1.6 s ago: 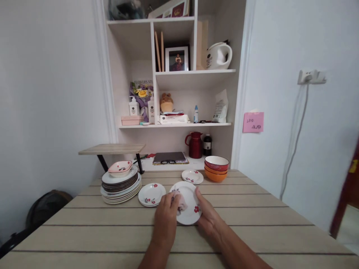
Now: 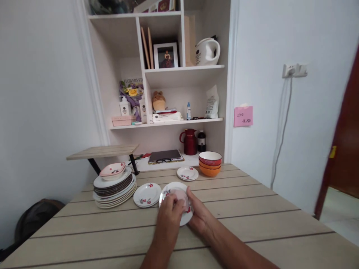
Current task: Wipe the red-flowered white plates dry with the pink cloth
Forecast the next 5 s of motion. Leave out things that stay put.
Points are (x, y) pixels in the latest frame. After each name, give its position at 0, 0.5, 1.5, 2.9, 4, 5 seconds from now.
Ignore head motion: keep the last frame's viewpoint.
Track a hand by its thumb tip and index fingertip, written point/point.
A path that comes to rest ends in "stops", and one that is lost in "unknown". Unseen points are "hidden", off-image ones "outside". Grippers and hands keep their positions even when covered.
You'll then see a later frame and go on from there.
left hand: (181, 208)/(185, 204) (179, 210)/(180, 194) (181, 210)/(189, 205) (179, 208)/(187, 203) (175, 208)/(182, 200) (177, 208)/(184, 201)
right hand: (185, 186)/(172, 194) (184, 186)/(171, 192) (189, 183)/(175, 191) (185, 185)/(173, 193) (191, 181)/(176, 188) (185, 186)/(169, 196)

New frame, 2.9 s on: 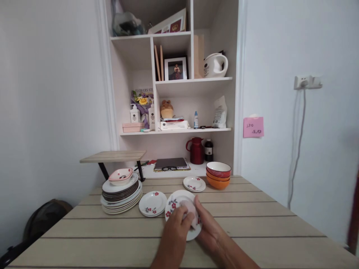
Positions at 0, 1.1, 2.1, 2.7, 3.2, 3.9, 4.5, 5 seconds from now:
white plate with red flowers: (183, 214) (188, 209) (181, 218) (180, 220) (181, 218) (190, 208) (178, 218) (187, 210)
pink cloth: (188, 212) (186, 211) (185, 211) (171, 204) (167, 201) (173, 202) (185, 211) (196, 218)
left hand: (186, 220)/(195, 215) (182, 219)/(189, 212) (184, 220)/(191, 213) (169, 211)/(174, 199) (166, 209)/(170, 198) (170, 210)/(175, 201) (186, 220)/(192, 212) (190, 227)/(202, 225)
right hand: (193, 196)/(180, 203) (199, 192)/(183, 198) (192, 197)/(175, 206) (189, 200)/(178, 201) (190, 198)/(181, 199) (198, 192)/(190, 191) (191, 197)/(175, 206) (198, 193)/(184, 202)

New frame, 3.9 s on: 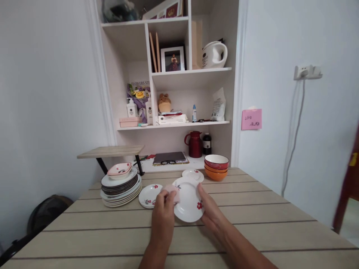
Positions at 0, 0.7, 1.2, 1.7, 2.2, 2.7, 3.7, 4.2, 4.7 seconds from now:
white plate with red flowers: (188, 200) (177, 209) (185, 201) (186, 202) (190, 196) (179, 213) (186, 203) (183, 206) (180, 209)
pink cloth: (172, 194) (183, 202) (194, 208) (187, 204) (181, 200) stops
left hand: (169, 201)/(174, 193) (184, 210)/(191, 203) (188, 217)/(200, 214) unknown
right hand: (196, 184)/(188, 183) (189, 189)/(173, 198) (196, 184)/(182, 193) (194, 185)/(180, 190) (200, 181)/(185, 185) (188, 190)/(176, 198) (195, 186)/(182, 192) (192, 187)/(179, 194) (190, 188)/(177, 196)

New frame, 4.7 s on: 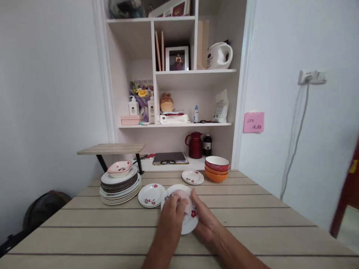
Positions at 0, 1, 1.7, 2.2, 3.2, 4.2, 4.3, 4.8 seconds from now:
white plate with red flowers: (180, 209) (184, 205) (177, 213) (175, 217) (177, 211) (177, 212) (178, 211) (191, 196)
pink cloth: (183, 201) (181, 200) (179, 203) (179, 201) (167, 195) (180, 202) (184, 203) (183, 204)
left hand: (177, 210)/(186, 201) (179, 209)/(187, 203) (178, 209)/(186, 199) (178, 208)/(185, 201) (168, 202)/(174, 193) (176, 211)/(185, 199) (183, 216)/(193, 204) (181, 216)/(192, 211)
right hand: (191, 189)/(177, 196) (194, 187)/(179, 193) (188, 192)/(173, 199) (186, 193)/(171, 200) (186, 193)/(178, 193) (188, 191)/(174, 198) (189, 190)/(176, 200) (202, 182)/(187, 185)

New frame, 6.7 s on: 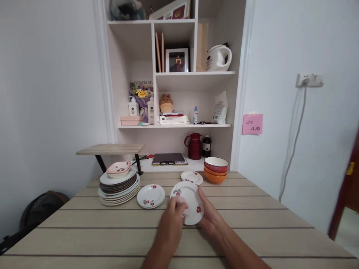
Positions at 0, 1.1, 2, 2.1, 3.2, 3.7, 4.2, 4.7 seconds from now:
white plate with red flowers: (187, 203) (184, 207) (185, 204) (185, 205) (178, 212) (178, 214) (190, 200) (194, 199)
pink cloth: (180, 205) (173, 198) (191, 214) (189, 212) (189, 210) (188, 211) (179, 203) (163, 195)
left hand: (178, 218)/(190, 207) (171, 210)/(180, 200) (187, 222)/(198, 216) (184, 219)/(194, 213) (190, 220)/(196, 214) (186, 221)/(197, 220) (174, 215)/(186, 212) (160, 195)/(158, 190)
right hand: (196, 186)/(182, 191) (192, 189)/(180, 193) (192, 191)/(183, 195) (190, 192)/(183, 195) (192, 188)/(176, 200) (186, 194)/(178, 202) (196, 187)/(189, 189) (199, 187)/(195, 184)

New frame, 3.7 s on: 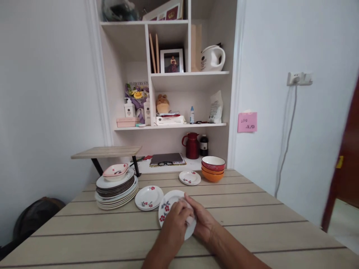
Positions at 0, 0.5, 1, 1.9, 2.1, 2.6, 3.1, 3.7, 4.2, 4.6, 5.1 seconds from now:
white plate with red flowers: (177, 214) (189, 200) (193, 199) (195, 196) (189, 209) (196, 195) (194, 203) (190, 214) (183, 210) (187, 200) (185, 203)
pink cloth: (187, 211) (177, 203) (161, 196) (177, 205) (166, 199) (174, 201) (172, 201) (172, 207) (163, 200) (168, 207) (180, 206)
left hand: (186, 221)/(196, 220) (174, 215)/(185, 212) (158, 196)/(156, 192) (177, 202)/(176, 192) (168, 197)/(168, 188) (173, 199)/(172, 192) (178, 209)/(170, 191) (182, 210)/(179, 202) (172, 197)/(170, 193) (178, 202)/(174, 196) (173, 209)/(178, 198)
right hand: (184, 194)/(177, 203) (195, 187)/(187, 189) (197, 187)/(193, 184) (198, 185)/(197, 184) (191, 191)/(190, 189) (202, 184)/(203, 185) (195, 187)/(201, 189) (192, 207)/(194, 203) (187, 194)/(184, 190) (192, 189)/(188, 185) (187, 203)/(183, 201)

